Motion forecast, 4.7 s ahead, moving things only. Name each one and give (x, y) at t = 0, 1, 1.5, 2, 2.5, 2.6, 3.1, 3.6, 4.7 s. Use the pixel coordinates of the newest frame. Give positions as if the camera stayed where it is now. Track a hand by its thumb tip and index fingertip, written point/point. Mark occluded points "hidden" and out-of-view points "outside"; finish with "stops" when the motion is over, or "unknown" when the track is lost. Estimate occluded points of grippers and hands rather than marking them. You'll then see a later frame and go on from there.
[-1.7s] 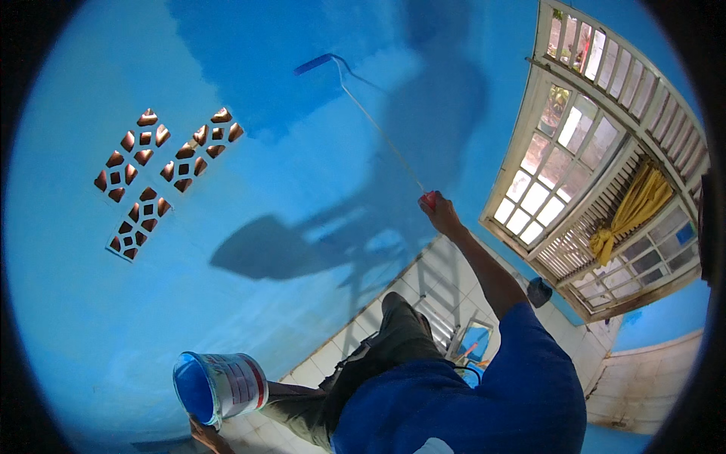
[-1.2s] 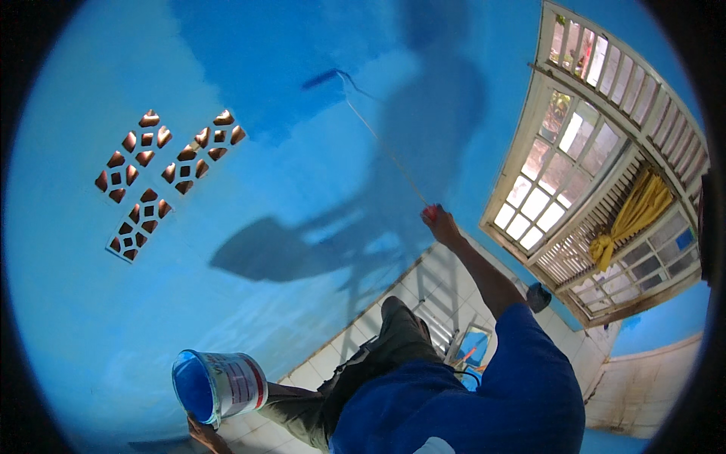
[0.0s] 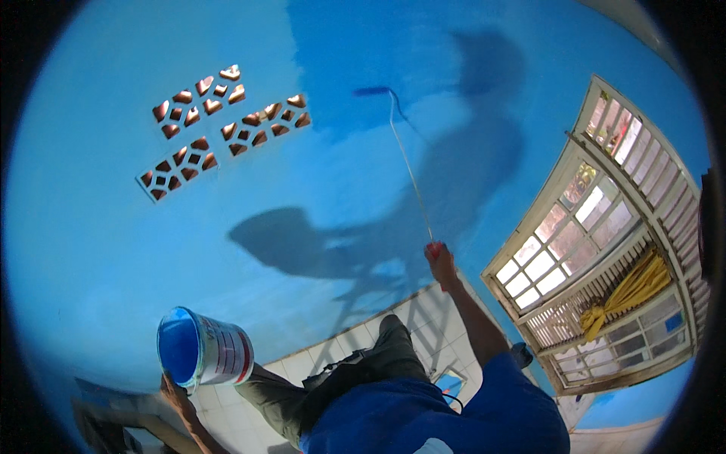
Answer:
bucket of blue paint: (204, 350) (201, 363) (194, 370) (191, 390) (190, 382) (189, 383) (192, 379) stops
long paint roller with red handle: (410, 170) (378, 223) (388, 257) (439, 354) (427, 333) (416, 321) (379, 286) (368, 275) (368, 278)
left hand: (164, 373)/(176, 375) (161, 381)/(167, 381) (159, 393)/(163, 391) (166, 415)/(163, 411) (157, 408)/(160, 404) (160, 410)/(159, 405) (166, 408)/(163, 403) stops
right hand: (426, 251)/(434, 246) (402, 295)/(412, 293) (414, 317)/(423, 316) (443, 376)/(451, 381) (436, 359)/(439, 365) (430, 348)/(433, 353) (397, 314)/(403, 317) (382, 294)/(386, 297) (383, 299)/(387, 302)

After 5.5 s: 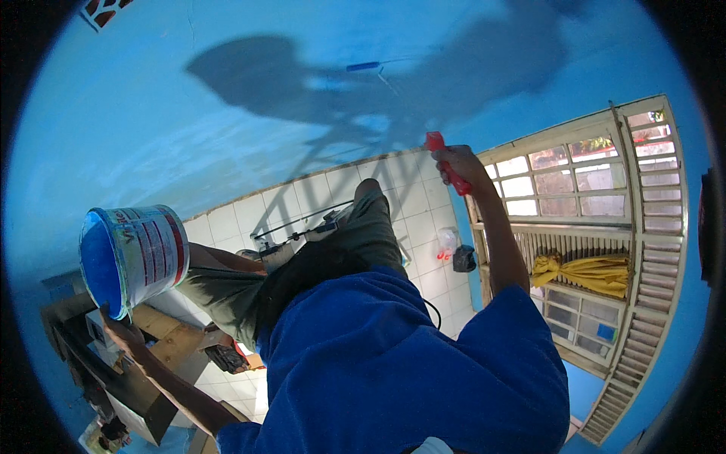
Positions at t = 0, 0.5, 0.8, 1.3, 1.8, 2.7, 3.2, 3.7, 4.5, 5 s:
bucket of blue paint: (133, 257) (134, 256) (132, 259) (127, 262) (125, 264) (134, 247) (140, 234) (132, 235) (123, 254) (126, 249)
long paint roller with red handle: (413, 115) (414, 120) (424, 131) (425, 120) (420, 122) (432, 111) (375, 104) (272, 134) (261, 155) (188, 178)
left hand: (104, 308)/(108, 301) (107, 308)/(106, 300) (105, 312)/(105, 303) (107, 316)/(97, 309) (112, 319)/(95, 312) (100, 297)/(106, 286) (106, 288)/(112, 280) (99, 279)/(110, 277) (107, 295)/(110, 279) (109, 290)/(105, 274)
right hand: (438, 153)/(439, 159) (434, 155)/(437, 160) (440, 165)/(443, 169) (437, 142)/(440, 146) (435, 149)/(437, 154) (452, 200)/(452, 201) (418, 243)/(423, 237) (397, 230)/(407, 209) (515, 191)/(515, 148) (352, 144)/(340, 48)

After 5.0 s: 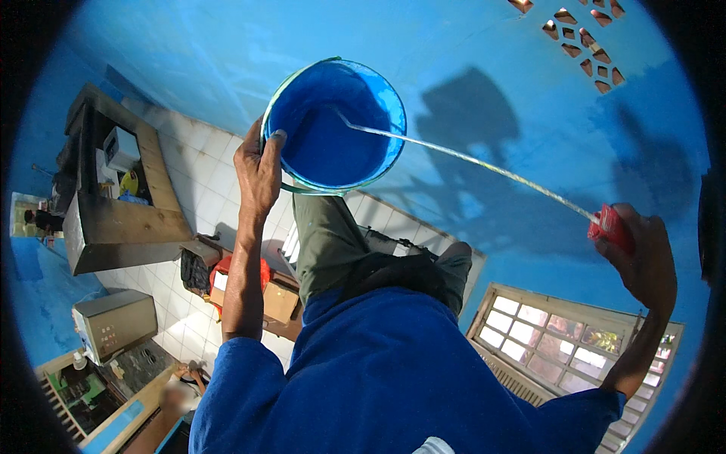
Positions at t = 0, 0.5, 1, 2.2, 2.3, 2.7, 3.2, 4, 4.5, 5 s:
bucket of blue paint: (335, 127) (333, 126) (335, 120) (332, 122) (328, 122) (322, 124) (304, 124) (302, 126) (303, 126) (290, 130)
long paint roller with red handle: (482, 162) (470, 151) (473, 181) (438, 199) (443, 182) (635, 120) hidden hidden (648, 90) (562, 122)
left hand: (279, 133)/(275, 116) (281, 131)/(280, 112) (282, 122)/(282, 111) (269, 132)/(273, 126) (264, 122)/(270, 132) (257, 119)/(261, 131) (238, 124)/(241, 129) (237, 128)/(245, 132) (231, 132)/(237, 139) (222, 146)/(223, 136)
right hand: (602, 247)/(617, 217) (591, 222)/(609, 207) (589, 295)/(605, 274) (513, 301)/(525, 292) (503, 296)/(514, 287) (587, 241)/(579, 231) (672, 153)/(657, 152) (675, 113)/(658, 114) (598, 140)/(590, 142) (506, 197)/(503, 199)

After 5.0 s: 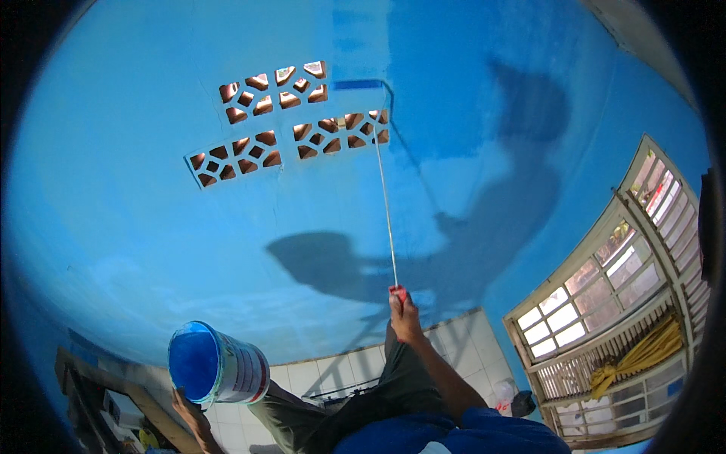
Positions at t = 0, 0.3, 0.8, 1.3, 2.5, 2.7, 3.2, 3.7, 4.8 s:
long paint roller with red handle: (385, 199) (388, 199) (394, 211) (388, 216) (416, 210) (418, 208) (411, 209) (408, 215) (410, 209)
right hand: (393, 300)/(397, 299) (398, 305)/(402, 305) (403, 313)/(407, 311) (401, 316)/(407, 315) (425, 306)/(431, 303) (426, 305)/(432, 301) (425, 312)/(428, 307) (423, 314)/(427, 310) (421, 306)/(428, 303)

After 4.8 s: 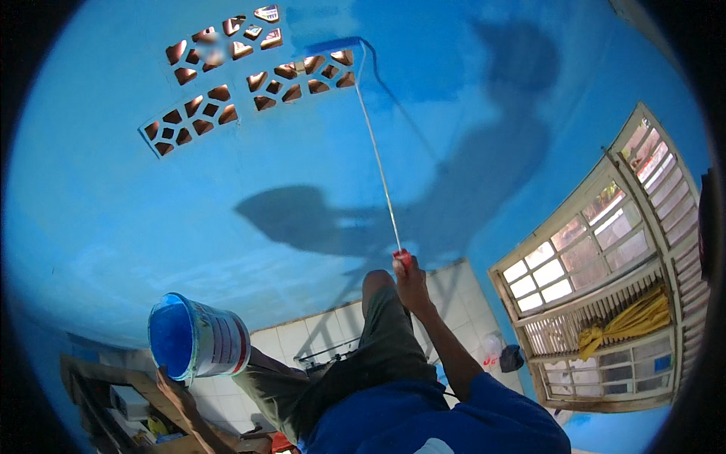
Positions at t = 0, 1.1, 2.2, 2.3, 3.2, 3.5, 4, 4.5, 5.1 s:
long paint roller with red handle: (375, 155) (362, 157) (350, 149) (350, 152) (392, 135) (392, 116) (386, 136) (382, 87) (368, 68)
right hand: (394, 261)/(402, 258) (384, 263)/(392, 257) (373, 265)/(380, 259) (373, 267)/(380, 261) (410, 244)/(411, 240) (409, 237)/(411, 231) (408, 251)/(412, 245) (403, 212)/(406, 207) (389, 196)/(393, 192)

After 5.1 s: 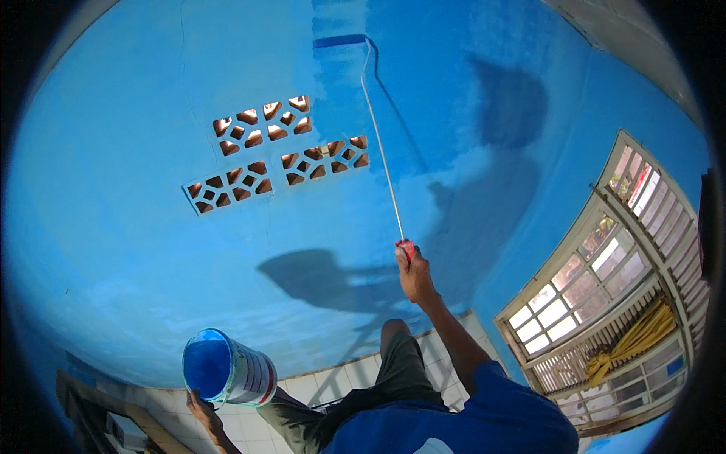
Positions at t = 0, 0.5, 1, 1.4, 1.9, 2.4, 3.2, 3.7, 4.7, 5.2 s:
long paint roller with red handle: (382, 153) (380, 181) (375, 186) (375, 230) (408, 210) (404, 186) (389, 34) (382, 42) (391, 243) (338, 293)
left hand: (193, 392)/(201, 392) (190, 392)/(195, 388) (191, 393)/(199, 392) (192, 392)/(199, 389) (190, 392)/(198, 392) (194, 395)/(194, 390) (191, 381)/(199, 383) (192, 384)/(200, 386) (195, 390)/(204, 394) (205, 384)/(203, 377)
right hand: (400, 257)/(403, 254) (397, 282)/(402, 278) (393, 287)/(400, 284) (404, 318)/(408, 316) (423, 302)/(427, 297) (423, 283)/(426, 276) (398, 111)/(399, 125) (392, 119)/(394, 129) (419, 331)/(423, 326) (480, 326)/(476, 311)

